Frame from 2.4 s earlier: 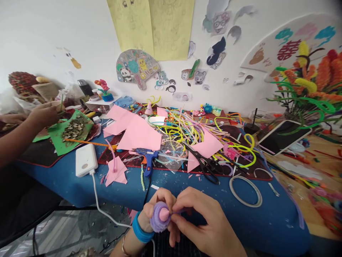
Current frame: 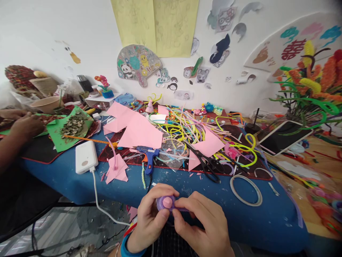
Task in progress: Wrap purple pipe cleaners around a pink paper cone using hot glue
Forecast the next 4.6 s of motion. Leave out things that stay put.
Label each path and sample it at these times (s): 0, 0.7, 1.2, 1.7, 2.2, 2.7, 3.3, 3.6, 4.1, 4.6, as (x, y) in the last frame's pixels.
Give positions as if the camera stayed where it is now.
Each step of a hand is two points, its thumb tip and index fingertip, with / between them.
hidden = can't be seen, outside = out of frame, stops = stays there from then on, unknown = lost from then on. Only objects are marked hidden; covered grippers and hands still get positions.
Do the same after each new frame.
pink paper cone wrapped in purple pipe cleaner: (166, 203) (167, 204) (168, 207) (169, 210) (168, 212) (169, 211) (170, 210) (172, 210) (172, 212) (171, 212)
left hand: (169, 210)/(174, 195) (171, 214)/(170, 196) (168, 214)/(168, 204) (169, 216)/(168, 207) (170, 224)/(174, 202) (175, 219)/(174, 206) (167, 219)/(172, 205) (169, 216)/(174, 205) (167, 218)/(173, 206) (175, 224)/(174, 201)
right hand: (174, 204)/(173, 208) (178, 204)/(174, 205) (182, 211)/(174, 209) (180, 213)/(171, 212) (182, 215)/(170, 208) (179, 214)/(173, 208) (180, 216)/(174, 209) (180, 214)/(175, 208) (178, 218)/(175, 210) (179, 215)/(173, 209)

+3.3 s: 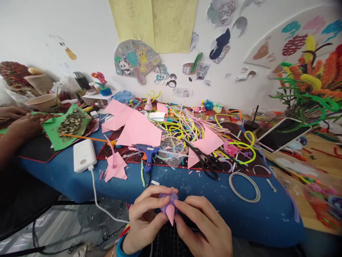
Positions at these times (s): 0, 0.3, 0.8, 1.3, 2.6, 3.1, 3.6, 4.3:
pink paper cone wrapped in purple pipe cleaner: (169, 207) (171, 207) (171, 209) (170, 210) (155, 160) (136, 149) (146, 164) (161, 178)
black scissors: (204, 159) (204, 159) (204, 159) (204, 159) (211, 167) (190, 180) (172, 192) (176, 191)
purple pipe cleaner length: hidden hidden hidden hidden (177, 195) (166, 190) (169, 200) (193, 193)
left hand: (166, 216)/(171, 203) (168, 213)/(173, 202) (166, 216)/(172, 203) (174, 222)/(173, 199) (151, 160)/(154, 153) (129, 149)/(133, 142) (140, 168)/(142, 156) (162, 182)/(166, 169)
right hand: (179, 213)/(173, 207) (179, 212)/(174, 205) (177, 215)/(174, 208) (179, 212)/(172, 206) (232, 184)/(204, 176) unknown

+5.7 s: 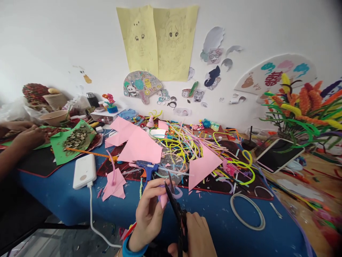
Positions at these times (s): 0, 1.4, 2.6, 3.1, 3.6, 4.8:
pink paper cone wrapped in purple pipe cleaner: (165, 196) (166, 191) (167, 189) (175, 203) (176, 204) (174, 211)
black scissors: (178, 214) (179, 211) (189, 211) (191, 174) stops
purple pipe cleaner length: (179, 194) (179, 187) (190, 194) stops
left hand: (160, 198)/(166, 193) (163, 194)/(167, 189) (164, 192)/(168, 182) (173, 210)/(171, 190) (170, 201)/(176, 194) (178, 234)/(173, 203)
right hand: (171, 235)/(178, 227) (174, 231)/(180, 229) (178, 221)/(182, 212) (196, 195)/(193, 182) (198, 190)/(195, 196) (182, 223)/(180, 205)

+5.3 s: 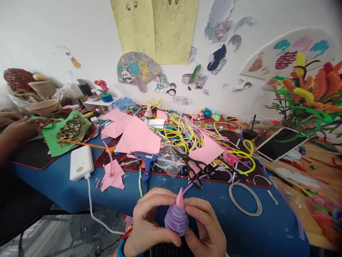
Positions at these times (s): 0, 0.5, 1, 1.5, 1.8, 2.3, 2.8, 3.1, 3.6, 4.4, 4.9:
pink paper cone wrapped in purple pipe cleaner: (177, 216) (181, 222) (182, 224) (182, 219) (182, 209) (192, 214) (191, 218) (190, 218) (185, 205) (182, 202) (182, 200)
left hand: (184, 255)/(176, 202) outside/(181, 214) (192, 256)/(185, 219) (192, 248)/(182, 213) (191, 247)/(179, 207) (186, 233)/(190, 209) (188, 241)/(190, 209) (187, 239)/(189, 209) (176, 210)/(181, 200) (177, 214)/(180, 211) (176, 212)/(178, 214)
right hand: (187, 223)/(183, 210) (186, 238)/(186, 220) (196, 231)/(186, 222) (194, 222)/(187, 220) (189, 216)/(188, 206) (200, 230)/(200, 212) (203, 229)/(195, 211) (201, 230)/(193, 214) (192, 224)/(190, 205) (189, 215)/(184, 213) (190, 216)/(183, 214)

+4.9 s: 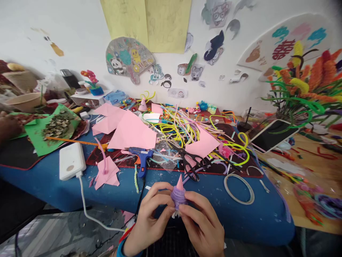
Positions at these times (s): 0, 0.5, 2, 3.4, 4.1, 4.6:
pink paper cone wrapped in purple pipe cleaner: (178, 196) (178, 198) (118, 172) (145, 195) (150, 196) (150, 199)
blue hot glue gun: (142, 155) (142, 155) hidden (182, 192) (190, 215) (190, 212)
left hand: (172, 207)/(175, 209) (172, 208)/(174, 200) (113, 174)/(121, 168) (141, 202)/(139, 188) (154, 201)/(145, 192) (153, 203)/(145, 193)

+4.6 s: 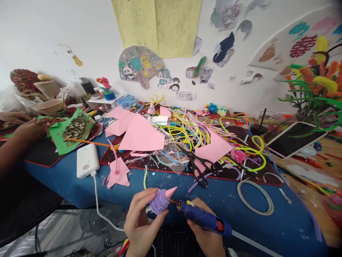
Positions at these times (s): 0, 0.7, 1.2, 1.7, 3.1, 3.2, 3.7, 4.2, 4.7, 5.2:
pink paper cone wrapped in purple pipe cleaner: (161, 201) (162, 201) (160, 200) (159, 201) (156, 204) (156, 205) (154, 211) (118, 191) (103, 197) (125, 189)
blue hot glue gun: (203, 217) (202, 215) (201, 214) (201, 214) (197, 218) (197, 218) (195, 220) (192, 191) (156, 156) (147, 160)
left hand: (163, 205)/(156, 195) (164, 205)/(157, 194) (164, 207)/(155, 194) (160, 210)/(154, 191) (145, 198)/(161, 188) (145, 197)/(162, 188) (145, 195)/(163, 197) (111, 190)/(122, 181) (89, 199)/(103, 186) (113, 192)/(125, 182)
right hand: (185, 215)/(186, 216) (184, 213)/(185, 214) (184, 211)/(186, 217) (185, 211)/(186, 217) (182, 217)/(187, 222) (181, 216)/(187, 222) (179, 217)/(184, 225) (185, 200)/(182, 201) (151, 174)/(154, 161) (151, 167)/(146, 162)

